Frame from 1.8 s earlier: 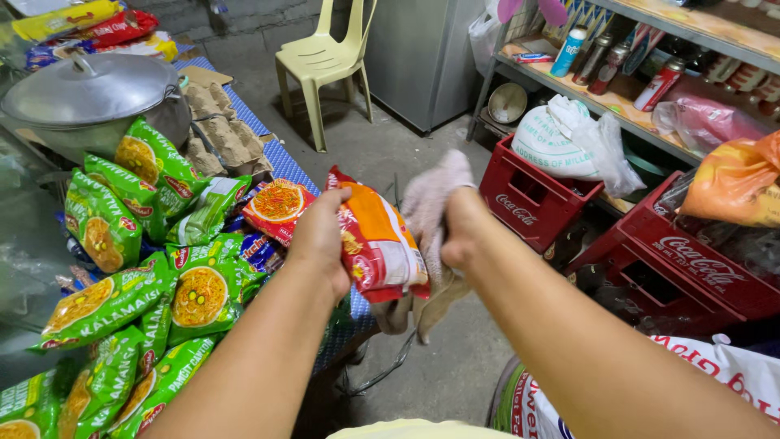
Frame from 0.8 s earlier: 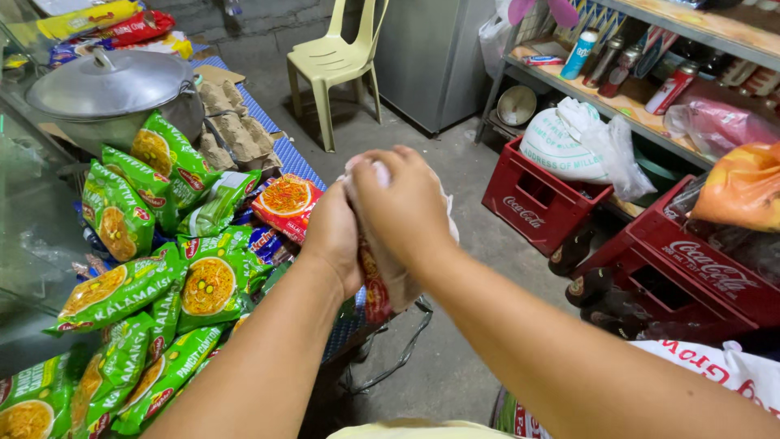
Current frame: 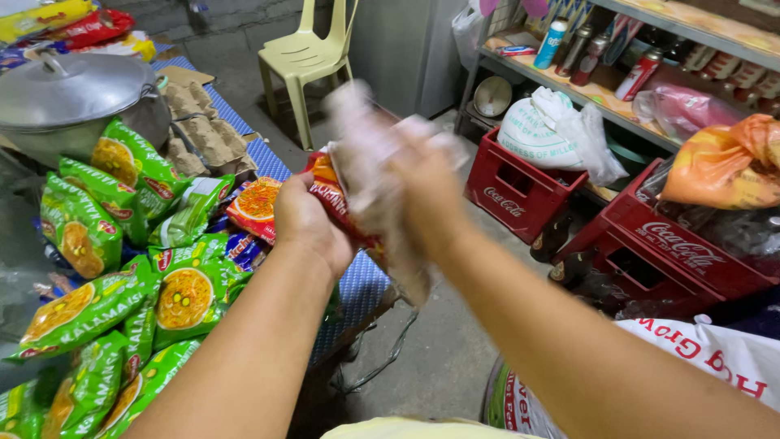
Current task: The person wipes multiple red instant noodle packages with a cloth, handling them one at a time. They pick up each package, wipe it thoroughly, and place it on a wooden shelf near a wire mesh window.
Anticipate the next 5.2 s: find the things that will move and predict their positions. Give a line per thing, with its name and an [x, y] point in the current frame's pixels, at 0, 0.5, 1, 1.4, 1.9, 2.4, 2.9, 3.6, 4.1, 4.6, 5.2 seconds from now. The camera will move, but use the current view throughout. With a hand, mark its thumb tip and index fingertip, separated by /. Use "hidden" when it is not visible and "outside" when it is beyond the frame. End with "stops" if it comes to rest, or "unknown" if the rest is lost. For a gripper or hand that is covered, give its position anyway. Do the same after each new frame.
red instant noodle packet: [334, 198] [348, 176] [362, 193] [307, 162] [286, 154] [323, 179] [324, 160] [363, 168] [350, 166] [364, 197] [357, 201]
pale pink cloth: [378, 183] [422, 203] [440, 229] [416, 205] [396, 209] [400, 210] [374, 170] [435, 167] [457, 190] [422, 234] [421, 235]
left hand: [316, 171]/[350, 154] [291, 158]/[328, 133] [353, 173]/[358, 155] [307, 154]/[290, 140] [289, 146]/[263, 123] [299, 172]/[296, 170] [309, 141]/[343, 144] [299, 140]/[368, 125] [288, 131]/[350, 123] [327, 167]/[342, 179] [296, 172]/[320, 176]
right hand: [390, 146]/[382, 142] [416, 141]/[393, 150] [446, 132]/[420, 160] [471, 128]/[419, 149] [415, 142]/[380, 149] [395, 142]/[381, 147] [364, 146]/[357, 123] [446, 97]/[418, 116] [471, 121]/[426, 136] [413, 153]/[392, 168] [416, 166]/[402, 178]

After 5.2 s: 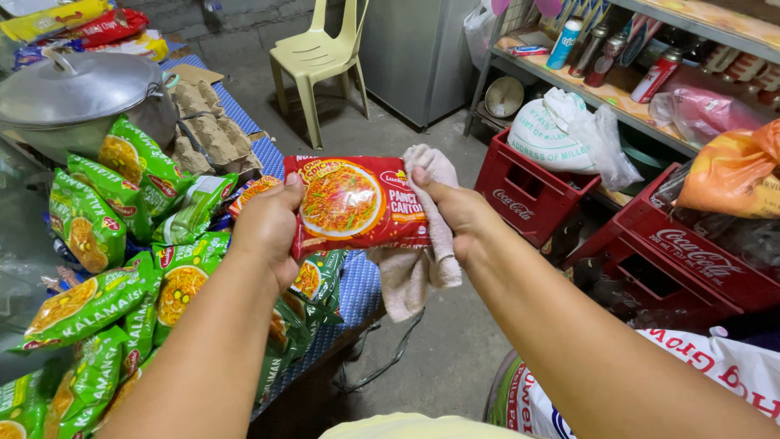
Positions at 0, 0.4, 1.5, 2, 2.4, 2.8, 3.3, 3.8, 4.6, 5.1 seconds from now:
red instant noodle packet: [356, 202] [325, 194] [327, 240] [339, 237] [338, 234] [351, 224] [358, 215] [338, 210] [354, 262] [140, 233]
pale pink cloth: [420, 238] [403, 231] [395, 270] [398, 279] [405, 272] [414, 266] [421, 260] [415, 261] [338, 171] [204, 146]
left hand: [294, 173]/[319, 176] [265, 168]/[291, 167] [275, 209]/[292, 211] [288, 206]/[304, 211] [289, 215]/[302, 213] [301, 205]/[320, 207] [310, 192]/[330, 196] [284, 195]/[303, 197] [345, 214]/[371, 202] outside/[37, 226]
right hand: [416, 169]/[403, 180] [388, 192]/[380, 183] [374, 252]/[376, 225] [386, 229]/[386, 231] [391, 245]/[383, 229] [403, 220]/[398, 226] [413, 211]/[405, 223] [409, 215]/[404, 218] [336, 170]/[348, 158] [205, 159]/[209, 175]

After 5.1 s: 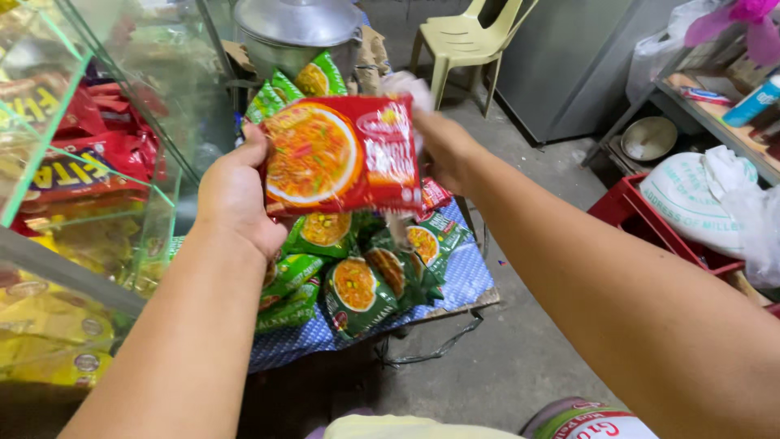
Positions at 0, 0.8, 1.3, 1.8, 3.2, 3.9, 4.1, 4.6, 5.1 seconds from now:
red instant noodle packet: [341, 156] [575, 261] hidden hidden hidden hidden hidden hidden hidden
pale pink cloth: [407, 98] [340, 188] [340, 188] [340, 188] [340, 188] [340, 188] [340, 188] [345, 145] [347, 156]
left hand: [254, 125]/[280, 123] [546, 193]/[567, 172] outside unknown
right hand: [403, 109]/[391, 124] [664, 275]/[605, 257] unknown

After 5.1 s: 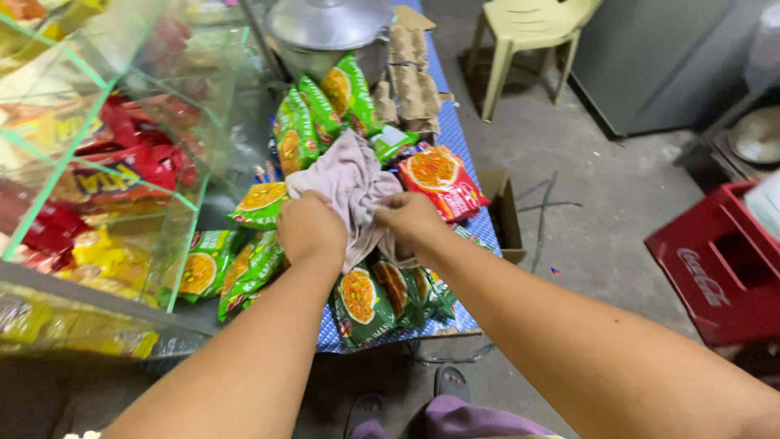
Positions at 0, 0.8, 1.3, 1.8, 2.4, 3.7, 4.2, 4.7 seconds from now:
red instant noodle packet: [440, 182] [444, 183] [447, 184] [444, 194] [416, 142] [385, 219] [385, 244] [377, 243]
pale pink cloth: [349, 193] [484, 59] [642, 171] [578, 102] [475, 129] [396, 179] [319, 121] [333, 111]
left hand: [323, 208]/[319, 200] [492, 63]/[504, 59] [449, 188]/[396, 181] [441, 174]/[444, 178] [401, 143]/[394, 93] [362, 154]/[366, 161] [342, 128]/[370, 126] [307, 103]/[381, 113]
right hand: [371, 213]/[374, 207] [492, 38]/[456, 40] [665, 173]/[643, 161] [585, 102]/[540, 101] [484, 92]/[457, 108] [420, 180]/[431, 162] [337, 135]/[356, 111] [351, 122]/[384, 98]

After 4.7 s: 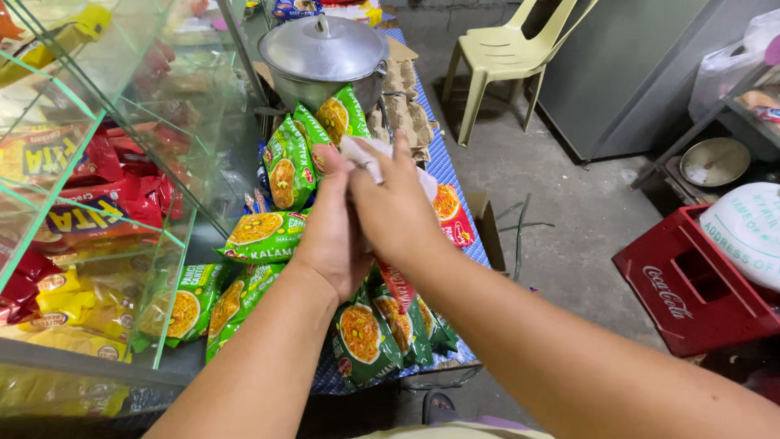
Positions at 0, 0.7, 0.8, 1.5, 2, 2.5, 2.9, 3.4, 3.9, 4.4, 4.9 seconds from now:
red instant noodle packet: [397, 283] [403, 252] [391, 268] [429, 257] [415, 268] [408, 276] [429, 260] [452, 265] [471, 256] [462, 245] [464, 237]
pale pink cloth: [380, 161] [405, 150] [391, 164] [422, 169] [441, 172] [424, 180] [441, 179] [495, 168] [531, 172] [525, 157] [527, 153]
left hand: [333, 144]/[398, 151] [367, 148]/[436, 165] [365, 151]/[427, 172] [462, 204]/[468, 212] [414, 165]/[460, 215] [460, 205]/[459, 239] [471, 239]/[482, 225] [454, 252]/[496, 218] [426, 165]/[426, 130] outside outside
right hand: [366, 158]/[395, 134] [399, 146]/[387, 155] [389, 158]/[396, 153] [432, 149]/[414, 159] [424, 166]/[418, 170] [429, 193]/[413, 182] [453, 172]/[445, 168] [492, 159]/[478, 169] [526, 159]/[513, 172] [521, 141]/[507, 158] [525, 138]/[509, 150]

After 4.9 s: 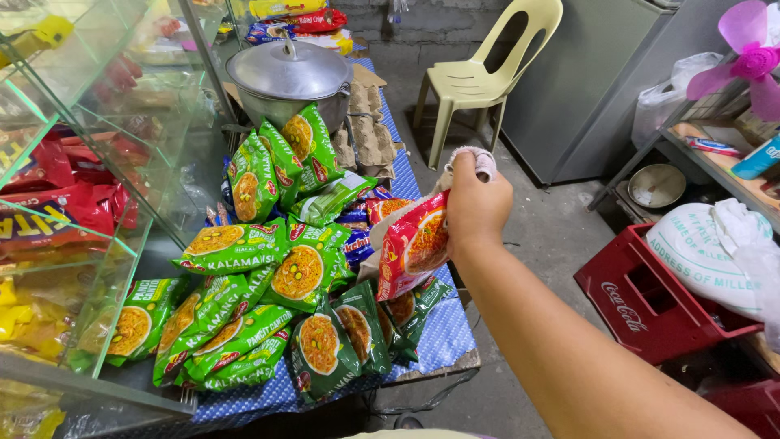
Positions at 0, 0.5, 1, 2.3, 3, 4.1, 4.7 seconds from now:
red instant noodle packet: [414, 244] [414, 240] [403, 249] [387, 268] [328, 166] [367, 176] [348, 234]
pale pink cloth: [468, 166] [475, 164] [461, 183] [395, 170] [499, 173] [424, 233] [403, 242]
left hand: outside [376, 122]/[362, 114] [395, 203]/[405, 221] [368, 157]/[413, 168] [264, 137]/[305, 121] [308, 163]/[345, 145] [357, 216]/[341, 215]
right hand: [464, 152]/[453, 164] [470, 149]/[457, 163] [456, 167]/[448, 180] [382, 166]/[385, 150] [447, 177]/[417, 179] [413, 178]/[392, 181] [405, 195]/[392, 183]

